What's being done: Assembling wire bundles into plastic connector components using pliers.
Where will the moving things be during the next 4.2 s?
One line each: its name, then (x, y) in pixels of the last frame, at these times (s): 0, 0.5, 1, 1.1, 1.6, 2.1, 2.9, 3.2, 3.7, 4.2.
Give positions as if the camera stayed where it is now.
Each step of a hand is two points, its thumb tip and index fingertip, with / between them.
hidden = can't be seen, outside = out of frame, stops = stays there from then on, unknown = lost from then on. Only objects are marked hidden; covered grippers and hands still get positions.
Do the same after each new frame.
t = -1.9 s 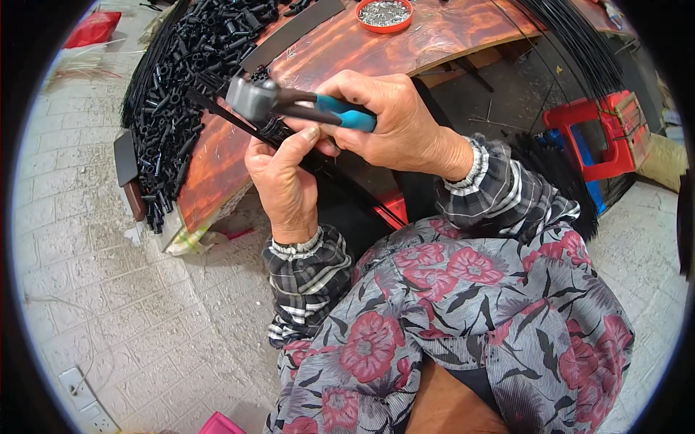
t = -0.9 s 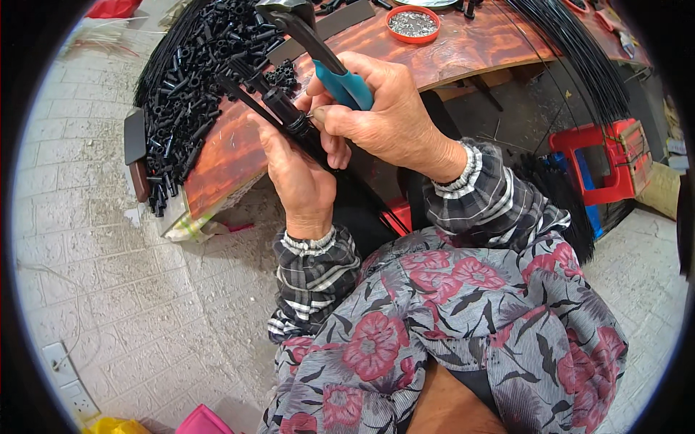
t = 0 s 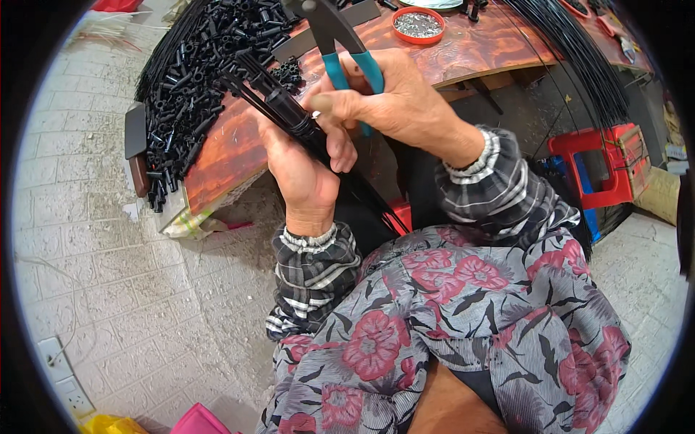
teal-handled pliers: (341, 46) (358, 119) (358, 112) (360, 113) (360, 120) (364, 108) (355, 53) stops
bundle of black wire ribs: (326, 155) (316, 161) (317, 160) (319, 160) (317, 159) (329, 154) (254, 174) (269, 183) (417, 71) (337, 96)
left hand: (257, 121)/(340, 89) (252, 129)/(336, 107) (251, 129)/(336, 106) (252, 130)/(337, 108) (255, 124)/(334, 105) (262, 117)/(343, 104) (147, 182)/(217, 100) (135, 207)/(136, 170) (269, 179)/(302, 176) (336, 133)/(305, 91)
right hand: (334, 114)/(332, 116) (420, 131)/(405, 107) (424, 107)/(416, 88) (418, 111)/(424, 101) (409, 131)/(414, 112) (411, 116)/(418, 111) (360, 228)/(376, 221) (351, 222)/(327, 169) (490, 52)/(435, 48) (367, 176)/(378, 167)

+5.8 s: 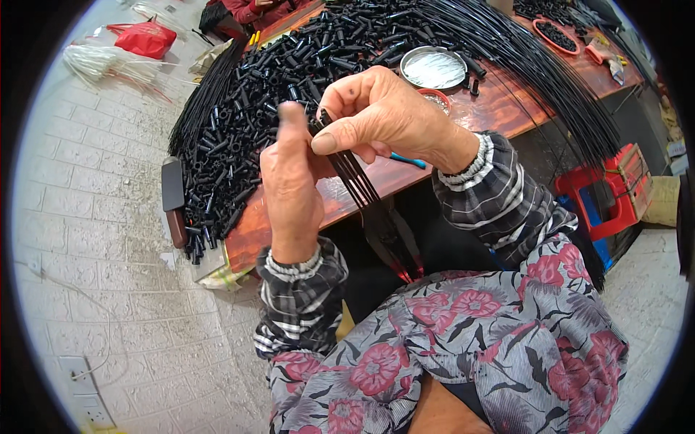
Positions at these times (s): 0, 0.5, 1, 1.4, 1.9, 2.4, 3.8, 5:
bundle of black wire ribs: (364, 195) (350, 199) (347, 197) (347, 196) (351, 189) (361, 171) (335, 211) (343, 201)
small black plastic connector ring: hidden hidden hidden hidden hidden hidden (253, 126) (275, 124)
left hand: (289, 117)/(349, 140) (277, 121)/(293, 130) (269, 131)/(295, 131) (292, 136)/(295, 131) (291, 140)/(294, 121) (322, 184)/(320, 175) (261, 148)/(250, 125) (265, 123)/(264, 114)
right hand: (329, 152)/(341, 143) (306, 141)/(321, 137) (316, 146)/(322, 146) (317, 144)/(328, 144) (315, 151)/(311, 148) (325, 87)/(315, 87) (294, 191)/(288, 184) (296, 164)/(301, 166)

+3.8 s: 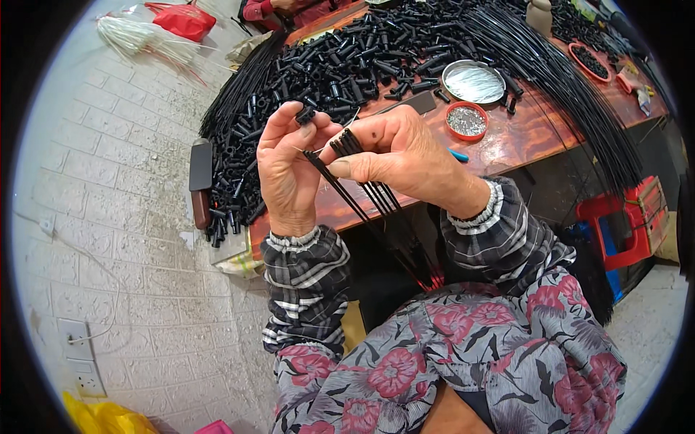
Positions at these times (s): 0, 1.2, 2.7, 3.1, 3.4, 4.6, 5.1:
small black plastic connector ring: (305, 114) (328, 114) (331, 110) (328, 115) (330, 113) (324, 119) (324, 120)
left hand: (310, 136)/(302, 112) (319, 112)/(318, 103) (316, 113)/(324, 107) (320, 124)/(326, 110) (320, 125)/(329, 109) (309, 127)/(329, 112) (306, 128)/(327, 116)
right hand: (343, 181)/(336, 174) (344, 156)/(347, 159) (344, 151)/(369, 147) (342, 141)/(367, 154) (341, 138)/(367, 146) (342, 148)/(365, 157) (338, 151)/(359, 163)

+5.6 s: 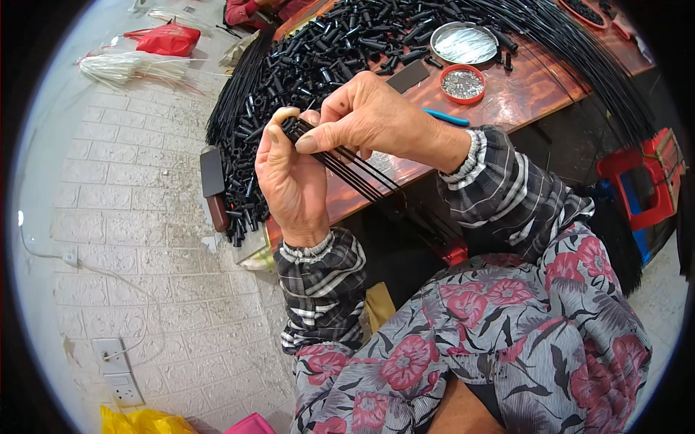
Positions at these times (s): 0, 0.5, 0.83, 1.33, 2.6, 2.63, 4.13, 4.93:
bundle of black wire ribs: (374, 184) (375, 186) (372, 186) (378, 182) (384, 174) (383, 174) (389, 204) (390, 186)
small black plastic connector ring: (292, 126) (294, 133) (294, 140) (311, 111) (330, 93) (330, 94) (324, 158) (341, 143)
left hand: (273, 141)/(294, 117) (270, 146)/(302, 121) (277, 148)/(295, 118) (296, 121)/(304, 103) (333, 108)/(333, 104) (334, 108)/(334, 105) (301, 173)/(361, 168) (323, 150)/(366, 150)
right hand: (311, 154)/(342, 152) (317, 158)/(349, 154) (312, 159)/(335, 160) (323, 139)/(351, 135) (348, 113)/(373, 118) (348, 113)/(374, 118) (398, 212)/(394, 205) (360, 141)/(373, 141)

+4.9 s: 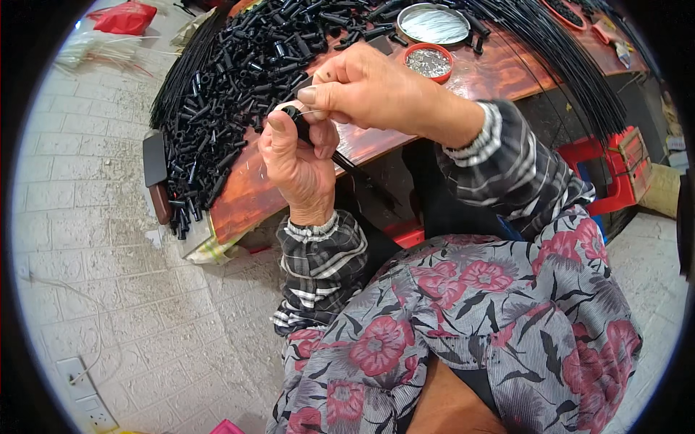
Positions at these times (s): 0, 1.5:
bundle of black wire ribs: (345, 165) (330, 214)
small black plastic connector ring: (291, 115) (286, 197)
left hand: (270, 123)/(319, 124) (279, 210)/(311, 201)
right hand: (313, 112)/(328, 114) (399, 116)/(388, 115)

